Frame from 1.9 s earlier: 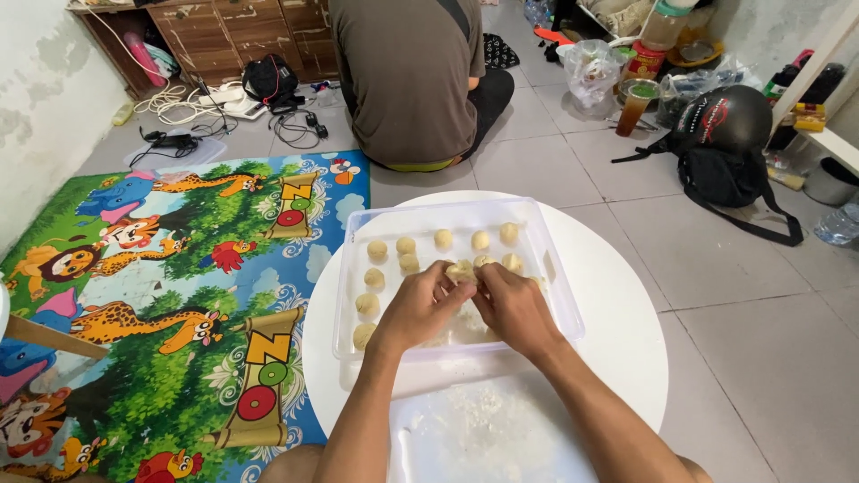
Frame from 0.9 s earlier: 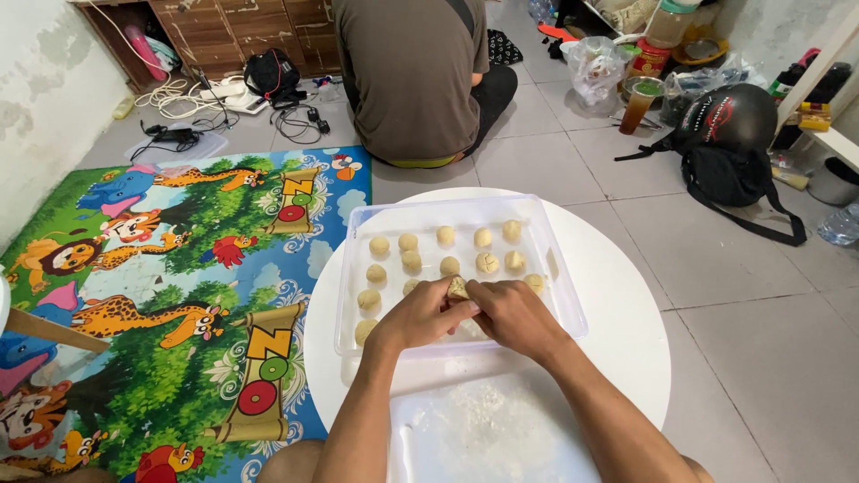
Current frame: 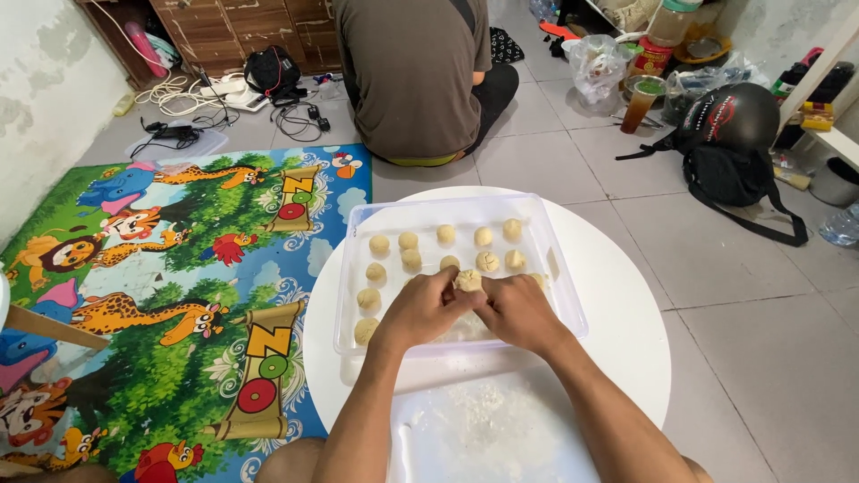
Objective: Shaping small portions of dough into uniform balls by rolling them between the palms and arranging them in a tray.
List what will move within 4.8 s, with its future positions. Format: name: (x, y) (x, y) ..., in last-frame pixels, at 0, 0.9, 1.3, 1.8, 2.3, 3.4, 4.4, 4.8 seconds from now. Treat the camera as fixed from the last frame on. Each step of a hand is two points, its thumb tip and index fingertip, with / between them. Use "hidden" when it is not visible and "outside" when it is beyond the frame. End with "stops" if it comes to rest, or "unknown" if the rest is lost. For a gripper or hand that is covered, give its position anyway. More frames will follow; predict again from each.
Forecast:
left hand: (478, 294)/(453, 307) (488, 305)/(447, 320) (482, 306)/(443, 324) (480, 305)/(450, 327) (467, 284)/(447, 311) (471, 266)/(466, 285) (465, 262)/(457, 299) (475, 271)/(468, 297)
right hand: (475, 294)/(496, 310) (477, 302)/(492, 309) (470, 308)/(484, 309) (463, 322)/(483, 311) (464, 313)/(463, 264) (466, 290)/(457, 275) (470, 277)/(462, 266) (477, 272)/(469, 271)

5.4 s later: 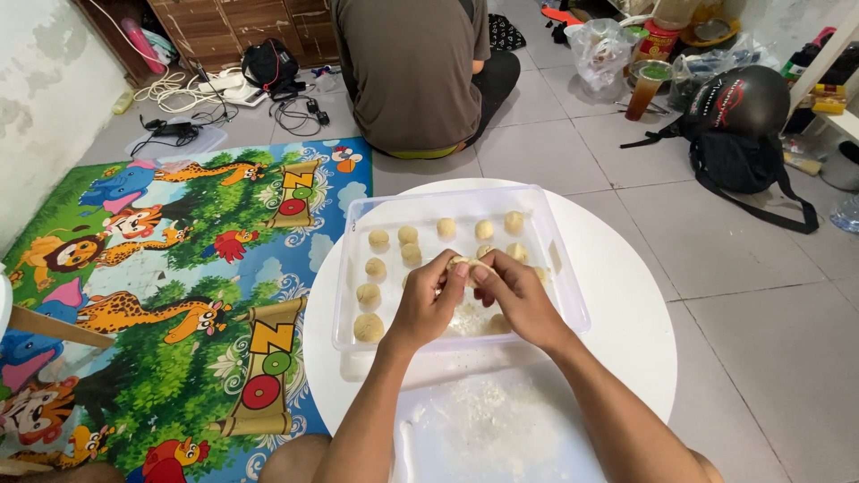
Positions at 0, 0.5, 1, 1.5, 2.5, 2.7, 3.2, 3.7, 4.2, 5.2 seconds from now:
pale yellow dough ball: (468, 266) (476, 278) (474, 263) (485, 260) (469, 271) (473, 277) (473, 285) (470, 274) (473, 282) (473, 293)
left hand: (464, 262)/(467, 286) (467, 263)/(468, 278) (460, 262)/(469, 273) (459, 262)/(476, 264) (478, 270)/(469, 278) (475, 268)/(464, 235) (477, 281)/(477, 272) (461, 263)/(461, 241) (461, 269)/(461, 304) (469, 276)/(456, 315)
right hand: (474, 267)/(471, 284) (462, 289)/(468, 303) (480, 266)/(477, 286) (464, 271)/(476, 294) (455, 293)/(470, 262) (455, 292)/(479, 290) (466, 292)/(491, 312) (464, 280)/(472, 285) (472, 285)/(472, 306) (455, 314)/(461, 269)

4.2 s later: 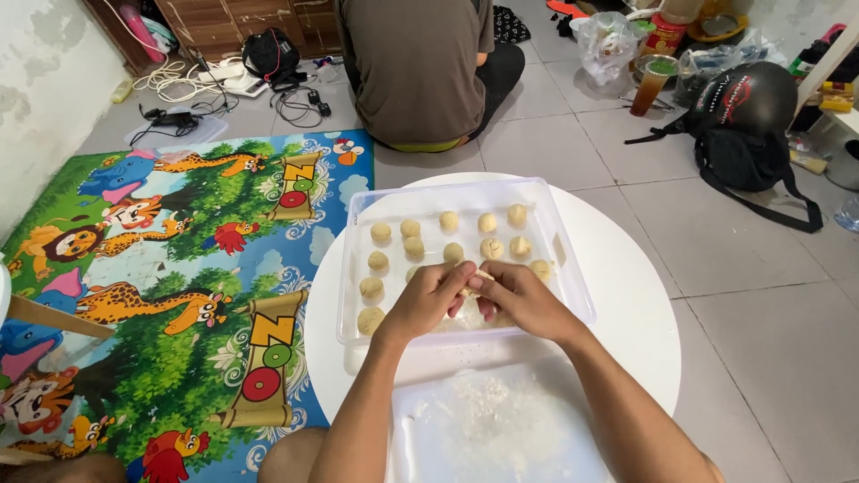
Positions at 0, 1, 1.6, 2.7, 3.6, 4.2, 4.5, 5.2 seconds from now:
pale yellow dough ball: (476, 278) (476, 289) (524, 267) (523, 255) (506, 247) (509, 259) (521, 265) (513, 272)
left hand: (465, 265)/(464, 300) (473, 272)/(458, 311) (418, 234)/(448, 277) (418, 237)/(447, 276) (422, 237)/(449, 277) stops
right hand: (475, 281)/(475, 302) (458, 310)/(464, 265) (519, 224)/(523, 282) (546, 202)/(522, 262) (508, 227)/(489, 217) (494, 231)/(488, 233) (541, 215)/(531, 272) (531, 224)/(511, 286)

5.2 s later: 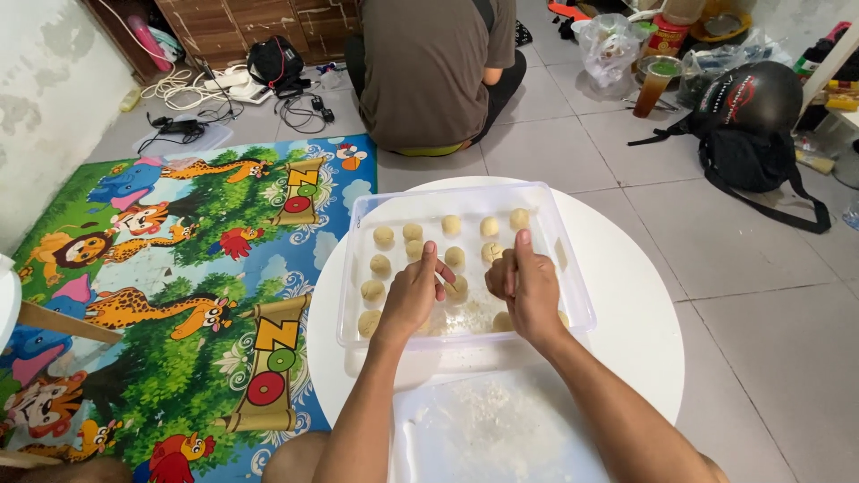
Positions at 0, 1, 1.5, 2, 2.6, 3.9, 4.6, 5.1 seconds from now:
pale yellow dough ball: (514, 278) (516, 278) (507, 274) (491, 273) (506, 288) (507, 276) (498, 268) (507, 286)
right hand: (532, 229)/(512, 291) (537, 227)/(504, 281) (489, 247)/(489, 248) (492, 253)/(473, 265) (531, 237)/(503, 300) (486, 246)/(485, 275) (499, 246)/(500, 231) (528, 235)/(500, 290)

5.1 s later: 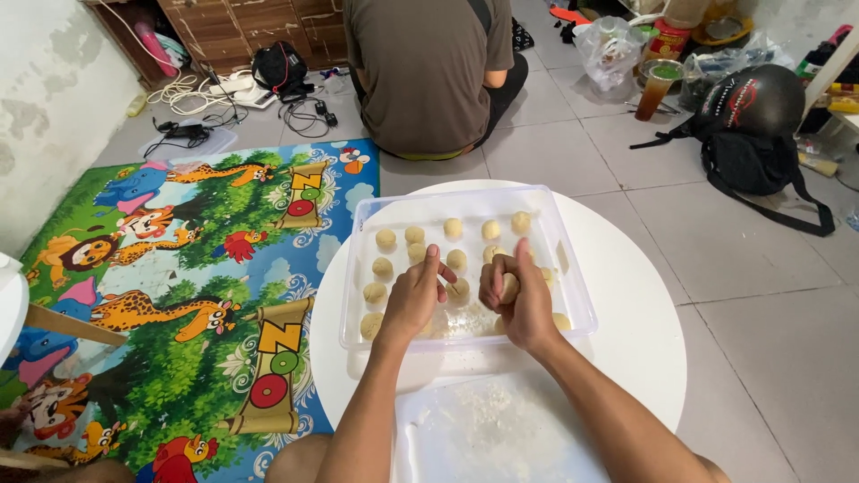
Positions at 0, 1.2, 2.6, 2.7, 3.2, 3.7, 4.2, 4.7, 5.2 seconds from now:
pale yellow dough ball: (509, 286) (512, 285) (509, 279) (512, 281) (503, 267) (512, 282) stops
right hand: (529, 235)/(502, 290) (533, 242)/(502, 297) (497, 245)/(482, 242) (509, 243)/(492, 266) (504, 244)/(496, 239) (512, 241)/(497, 271) (521, 237)/(514, 295) (542, 232)/(512, 291) (529, 236)/(516, 294)

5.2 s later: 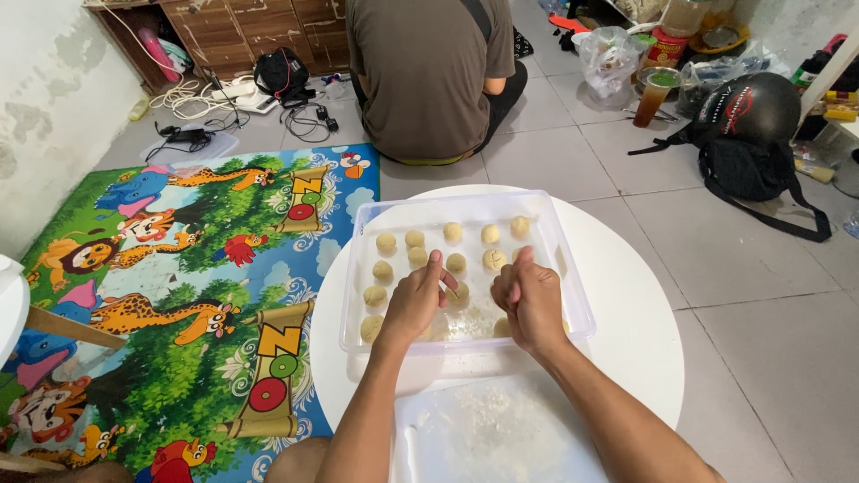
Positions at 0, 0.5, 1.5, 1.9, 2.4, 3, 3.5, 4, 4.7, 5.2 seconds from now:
pale yellow dough ball: (517, 287) (456, 270) (443, 281) (424, 266) (456, 259) (472, 275) (527, 271) (512, 273) (518, 281) (503, 275)
left hand: (434, 255)/(455, 291) (450, 263)/(458, 246) (467, 282)/(465, 271) (411, 236)/(445, 269) (466, 256)/(471, 228) (498, 290)/(489, 233) (423, 244)/(440, 219) (423, 246)/(452, 235) (422, 248)/(458, 254) (430, 247)/(465, 269)
right hand: (529, 243)/(516, 300) (460, 265)/(439, 236) (451, 294)/(456, 288) (463, 279)/(464, 256) (461, 284)/(467, 236) (464, 281)/(467, 256) (529, 234)/(525, 265) (507, 248)/(498, 231) (527, 229)/(525, 291) (488, 268)/(473, 250)

